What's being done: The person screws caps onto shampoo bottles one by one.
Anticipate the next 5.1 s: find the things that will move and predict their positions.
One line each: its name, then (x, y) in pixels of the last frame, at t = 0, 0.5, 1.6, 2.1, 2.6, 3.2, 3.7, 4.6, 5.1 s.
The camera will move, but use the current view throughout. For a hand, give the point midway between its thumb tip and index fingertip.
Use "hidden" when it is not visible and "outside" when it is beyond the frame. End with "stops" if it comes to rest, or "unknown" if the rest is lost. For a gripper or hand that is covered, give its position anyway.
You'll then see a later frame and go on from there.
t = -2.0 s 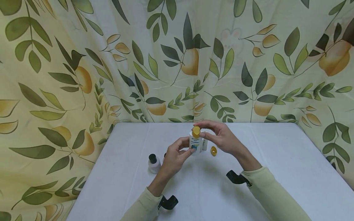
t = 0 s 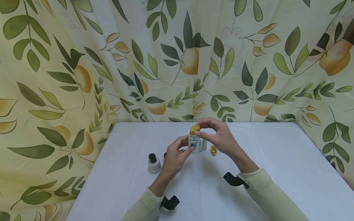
small white shampoo bottle: (194, 142) (194, 142) (195, 142) (195, 143) (195, 143) (195, 143) (193, 145) (191, 152) (189, 151)
yellow oval bottle cap: (195, 130) (195, 129) (196, 129) (195, 130) (195, 130) (196, 130) (194, 135) (192, 141) (189, 141)
right hand: (203, 129) (203, 130) (201, 130) (201, 131) (201, 131) (201, 131) (198, 136) (196, 141) (195, 142)

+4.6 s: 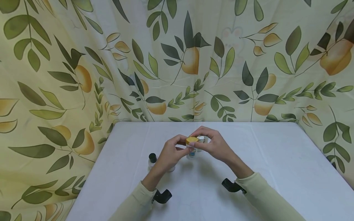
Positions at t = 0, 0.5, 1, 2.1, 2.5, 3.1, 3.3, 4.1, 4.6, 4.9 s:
small white shampoo bottle: (191, 152) (189, 151) (188, 155) (185, 160) stops
yellow oval bottle cap: (192, 141) (190, 141) (188, 146) (185, 151) (185, 153) stops
left hand: (198, 145) (197, 145) (195, 149) (192, 154) (191, 156) (190, 156) (190, 156) (192, 155) (194, 147) (197, 143)
right hand: (196, 141) (195, 142) (194, 146) (190, 151) (190, 153) (188, 153) (188, 153) (191, 152) (202, 152) (208, 151)

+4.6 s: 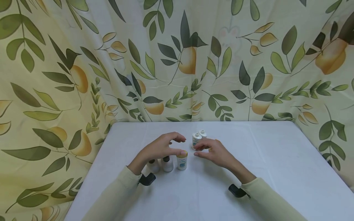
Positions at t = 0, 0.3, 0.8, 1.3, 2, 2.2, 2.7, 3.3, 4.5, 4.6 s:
small white shampoo bottle: (196, 141) (196, 141) (196, 141) (196, 141) (197, 142) (197, 142) (197, 142) (196, 140) (185, 134) (185, 134)
left hand: (192, 146) (194, 143) (198, 138) (201, 134) (202, 137) (202, 138) (203, 138) (201, 135) (190, 128) (188, 129)
right hand: (200, 151) (206, 150) (214, 146) (217, 148) stops

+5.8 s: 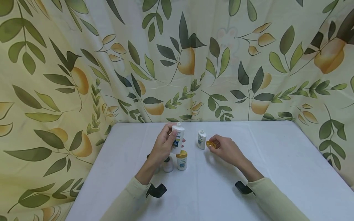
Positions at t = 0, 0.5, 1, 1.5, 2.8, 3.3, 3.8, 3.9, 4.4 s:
small white shampoo bottle: (178, 137) (181, 141) (179, 135) (181, 135) (187, 138) (188, 140) (190, 140) stops
yellow oval bottle cap: (211, 144) (210, 142) (210, 141) (208, 136) (201, 132) (201, 128) (199, 125) (199, 124) (195, 124)
left hand: (184, 127) (189, 132) (186, 131) (188, 133) (194, 137) (196, 139) stops
right hand: (216, 145) (214, 143) (215, 142) (212, 137) (206, 132) (207, 129) (205, 125) (205, 125) (202, 125)

